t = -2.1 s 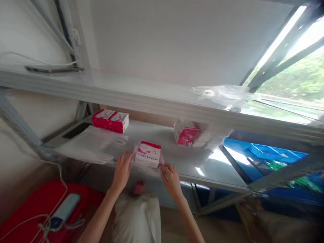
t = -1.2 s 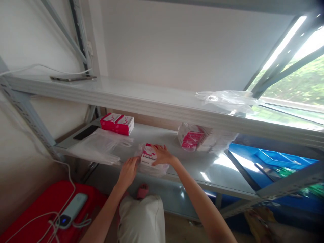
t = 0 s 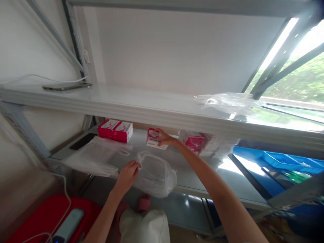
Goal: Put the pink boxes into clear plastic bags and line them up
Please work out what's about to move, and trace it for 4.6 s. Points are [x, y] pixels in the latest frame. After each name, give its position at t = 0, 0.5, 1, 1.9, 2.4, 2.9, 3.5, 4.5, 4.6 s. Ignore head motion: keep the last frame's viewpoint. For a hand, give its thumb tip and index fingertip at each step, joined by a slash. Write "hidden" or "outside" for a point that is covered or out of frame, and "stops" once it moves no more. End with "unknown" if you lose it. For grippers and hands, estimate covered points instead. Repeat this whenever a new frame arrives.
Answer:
pink and white box: [156, 138] [143, 139] [141, 137] [136, 136] stops
clear plastic bag: [155, 175] [156, 171] [155, 173] [153, 178] [155, 173] [172, 184] [174, 192] [158, 178] [159, 178]
left hand: [136, 168]/[141, 168] [136, 169]/[142, 165] [135, 173]/[137, 164] [132, 171]/[135, 165] [151, 167]/[155, 160] [146, 175]/[146, 160] [157, 177]/[154, 176] [135, 156]/[133, 157] [136, 155]/[134, 156]
right hand: [159, 144]/[154, 130] [148, 143]/[140, 136] [141, 143]/[139, 136] [136, 141]/[134, 134] [149, 153]/[147, 161] [180, 156]/[177, 160] [185, 163]/[180, 167] [196, 154]/[193, 158] [196, 152]/[192, 155]

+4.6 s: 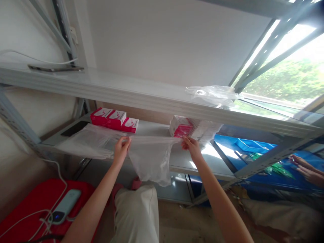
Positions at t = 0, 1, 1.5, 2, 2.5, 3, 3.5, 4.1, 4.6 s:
clear plastic bag: [152, 157] [152, 152] [153, 151] [151, 154] [149, 158] [151, 164] [139, 156] [87, 140] [86, 143]
left hand: [131, 139]/[129, 140] [144, 158]/[143, 162] [143, 156]/[141, 158] unknown
right hand: [184, 136]/[181, 139] [165, 158]/[162, 151] [166, 163]/[163, 156] [177, 164]/[177, 164] [182, 166]/[180, 166] [140, 149]/[142, 147] [142, 133]/[143, 134] [90, 121]/[92, 120] [84, 124]/[92, 124]

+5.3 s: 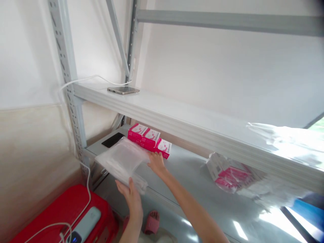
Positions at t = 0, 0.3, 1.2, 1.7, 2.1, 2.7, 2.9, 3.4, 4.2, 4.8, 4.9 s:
clear plastic bag: hidden hidden hidden hidden hidden [202, 206] [206, 199] [202, 206] [200, 213] stops
left hand: [129, 178]/[116, 180] [131, 177]/[119, 176] [138, 177]/[121, 177] [167, 206]/[157, 195] [177, 197]/[179, 189] [191, 187]/[191, 188] [178, 179]/[175, 175] [186, 196]/[190, 196] [177, 190]/[173, 184] [179, 178]/[174, 177] [177, 176]/[175, 174]
right hand: [147, 164]/[147, 153] [151, 156]/[150, 155] [168, 155]/[169, 147] unknown

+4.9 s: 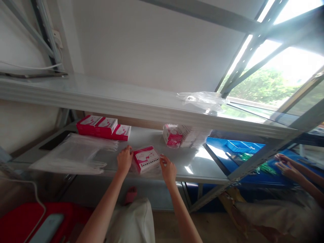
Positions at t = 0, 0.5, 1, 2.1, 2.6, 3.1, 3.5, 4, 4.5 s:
pink and white box: [147, 159] [147, 159] [147, 159] [143, 160] [141, 151] [130, 151] [128, 128] [122, 128] [121, 127]
clear plastic bag: [148, 169] [148, 168] [148, 170] [149, 170] [139, 162] stops
left hand: [132, 151]/[132, 150] [130, 155]/[134, 154] [130, 163]/[133, 155] [134, 182]/[135, 170] [127, 161]/[134, 152] [123, 161]/[125, 151] [128, 137]/[124, 131] [128, 165]/[129, 156] [125, 168]/[122, 163]
right hand: [161, 160]/[160, 157] [155, 150]/[152, 147] [153, 147]/[154, 150] [145, 167]/[134, 151] [145, 160]/[134, 142] [128, 166]/[125, 149] [132, 137]/[126, 130] [124, 133]/[122, 128] [126, 132]/[121, 128]

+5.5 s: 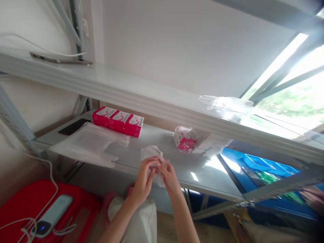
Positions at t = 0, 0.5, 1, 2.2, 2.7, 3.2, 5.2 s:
clear plastic bag: [153, 162] [166, 176] [169, 186] [155, 183] [150, 185] [156, 169] [153, 167]
left hand: [153, 170]/[155, 161] [149, 171]/[146, 165] [164, 182]/[163, 177] [131, 161]/[131, 158] [125, 159]/[125, 157] [133, 150]/[131, 152] [133, 179]/[129, 184]
right hand: [158, 161]/[155, 158] [178, 167]/[172, 163] [180, 172]/[176, 167] [184, 181]/[180, 182] [190, 178]/[189, 174] unknown

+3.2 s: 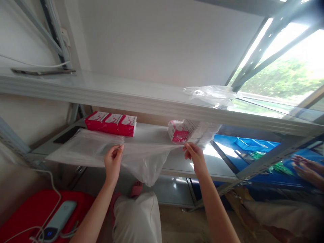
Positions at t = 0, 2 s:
left hand: [123, 147]/[123, 149] [128, 174]/[126, 179]

